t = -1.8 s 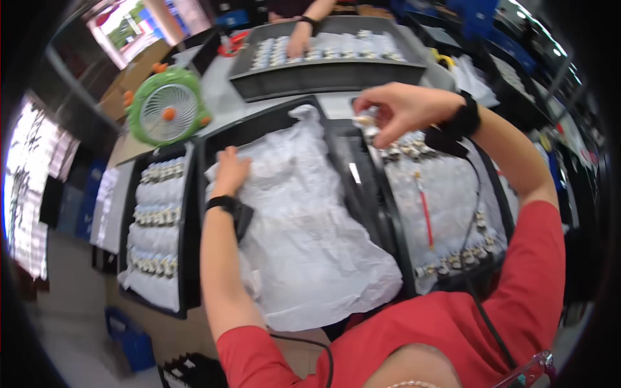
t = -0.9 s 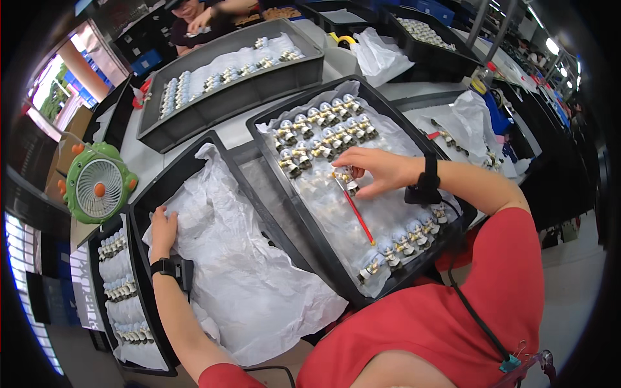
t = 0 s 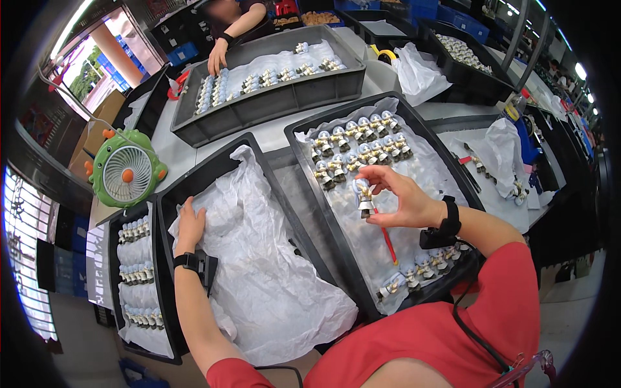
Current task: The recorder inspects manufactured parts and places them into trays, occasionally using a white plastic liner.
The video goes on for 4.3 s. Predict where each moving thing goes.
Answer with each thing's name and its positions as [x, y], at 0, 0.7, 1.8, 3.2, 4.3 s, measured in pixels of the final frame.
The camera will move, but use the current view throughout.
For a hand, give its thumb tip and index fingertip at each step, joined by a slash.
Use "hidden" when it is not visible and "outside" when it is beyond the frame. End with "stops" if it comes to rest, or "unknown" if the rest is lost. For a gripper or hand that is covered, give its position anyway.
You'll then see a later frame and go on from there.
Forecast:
small blue-haired figurine: [364, 197] [366, 201] [363, 171] [178, 198] [186, 204]
left hand: [203, 211]/[191, 197] [202, 209]/[190, 197] [205, 208]/[197, 203] [221, 217]/[211, 209] [185, 221]/[178, 213]
right hand: [373, 219]/[362, 169] [381, 221]/[361, 169] [384, 157]/[346, 159] [172, 201]/[177, 192] [190, 217]/[181, 198]

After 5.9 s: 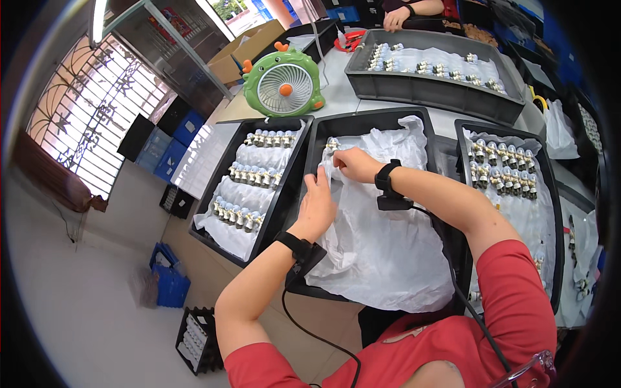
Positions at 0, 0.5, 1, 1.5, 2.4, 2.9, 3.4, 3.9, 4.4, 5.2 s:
small blue-haired figurine: [497, 181] [497, 181] [497, 181] [497, 181] [497, 181] [495, 178] [513, 178] [497, 212] [495, 213] [500, 213]
white plastic liner: [376, 221] [374, 222] [374, 222] [374, 224] [383, 200] stops
left hand: [333, 207]/[321, 170] [321, 190]/[319, 176] [313, 194]/[308, 175] [331, 232]/[333, 198] [369, 294]/[386, 268] [502, 263]/[505, 257] [490, 203]/[489, 194] [483, 202]/[479, 191] [480, 205]/[476, 198] [485, 213]/[477, 196]
right hand: [342, 170]/[337, 165] [334, 186]/[327, 187] [344, 196]/[340, 193] [331, 184]/[332, 180] [481, 170]/[476, 158] [499, 189]/[492, 163] [504, 194]/[497, 160] [491, 238]/[486, 191] [491, 242]/[483, 194] [494, 234]/[500, 191]

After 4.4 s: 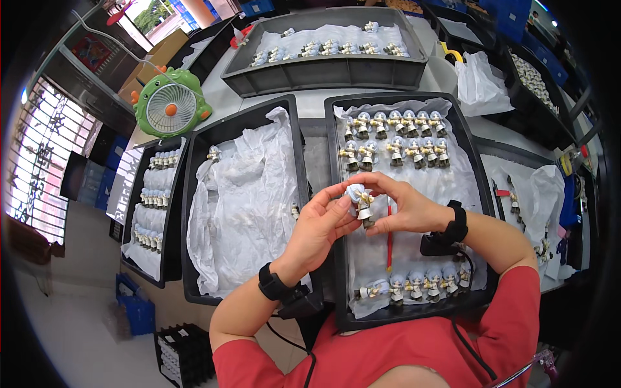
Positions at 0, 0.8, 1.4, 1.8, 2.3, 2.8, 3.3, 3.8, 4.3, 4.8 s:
small blue-haired figurine: [361, 205] [359, 206] [359, 204] [352, 196] [224, 140] [224, 145] [224, 151] stops
small blue-haired figurine: [368, 155] [368, 155] [368, 155] [368, 155] [368, 155] [368, 155] [368, 149] [371, 190] [363, 196] [366, 199]
left hand: [344, 196]/[351, 185] [353, 204]/[349, 184] [346, 195]/[364, 178] [340, 187]/[347, 169] [228, 139]/[220, 138] [232, 141]/[220, 132] [358, 190]/[361, 158] [360, 189]/[362, 168] [351, 191]/[357, 180] [361, 204]/[346, 174]
right hand: [372, 234]/[352, 180] [375, 224]/[359, 179] [371, 230]/[369, 165] [378, 223]/[367, 184] [390, 186]/[383, 159] [392, 170]/[387, 150] [374, 169]/[368, 131] [378, 221]/[367, 164] [371, 230]/[358, 174] [376, 223]/[364, 173]

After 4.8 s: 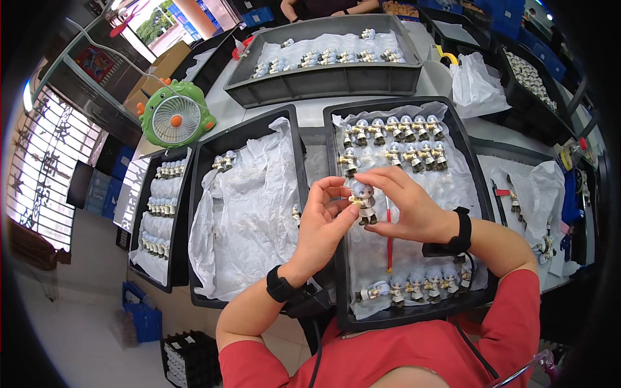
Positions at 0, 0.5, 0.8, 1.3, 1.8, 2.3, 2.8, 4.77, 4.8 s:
small blue-haired figurine: [364, 203] [364, 212] [362, 203] [353, 193] [353, 191] [353, 199] [350, 197] [240, 158] [240, 158]
small blue-haired figurine: [394, 155] [394, 155] [394, 155] [394, 155] [394, 155] [394, 155] [394, 155] [373, 196] [372, 192]
left hand: [359, 207]/[345, 179] [354, 201]/[361, 187] [345, 194]/[364, 179] [338, 188]/[350, 176] [340, 190]/[340, 188] [353, 198]/[346, 187] [346, 194]/[344, 179] [322, 196]/[315, 169] [292, 187]/[291, 157]
right hand: [375, 226]/[361, 178] [373, 232]/[361, 183] [371, 232]/[366, 173] [372, 222]/[375, 193] [373, 214]/[375, 195] [372, 221]/[373, 205] [372, 220]/[371, 201] [373, 227]/[366, 174] [376, 222]/[369, 168]

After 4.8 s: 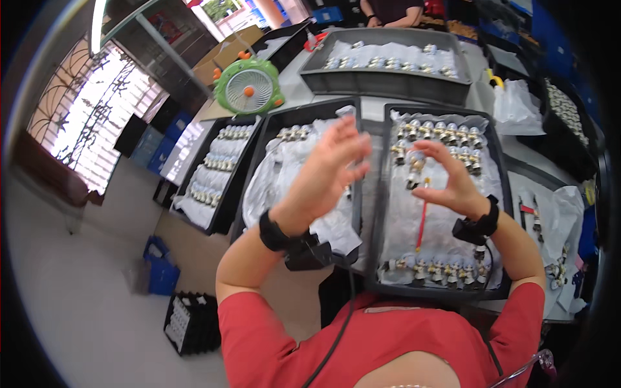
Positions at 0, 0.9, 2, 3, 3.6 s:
small blue-haired figurine: [414, 170] [414, 202] stops
left hand: [358, 142]/[357, 128] [344, 349]/[374, 329] [340, 320]/[346, 315] [455, 234]/[470, 179] [463, 231]/[468, 210]
right hand: [414, 195]/[414, 149] [421, 214]/[410, 187] [494, 348]/[474, 346] [474, 105]/[466, 108] [460, 122]/[452, 126]

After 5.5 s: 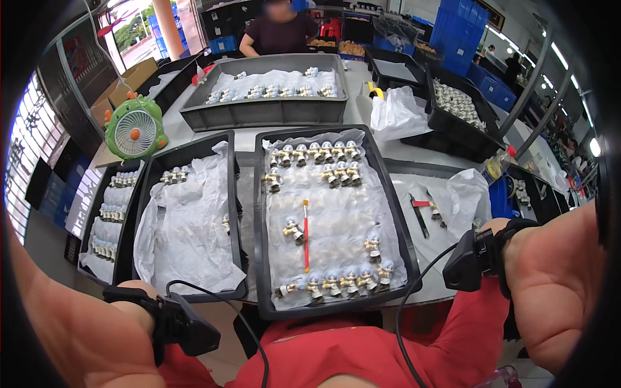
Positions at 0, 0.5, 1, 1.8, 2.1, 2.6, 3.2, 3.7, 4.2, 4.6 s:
pink-armed eyeglasses: hidden hidden hidden [301, 268] [313, 194] [295, 225] [294, 228] [293, 230] [291, 235] [290, 235]

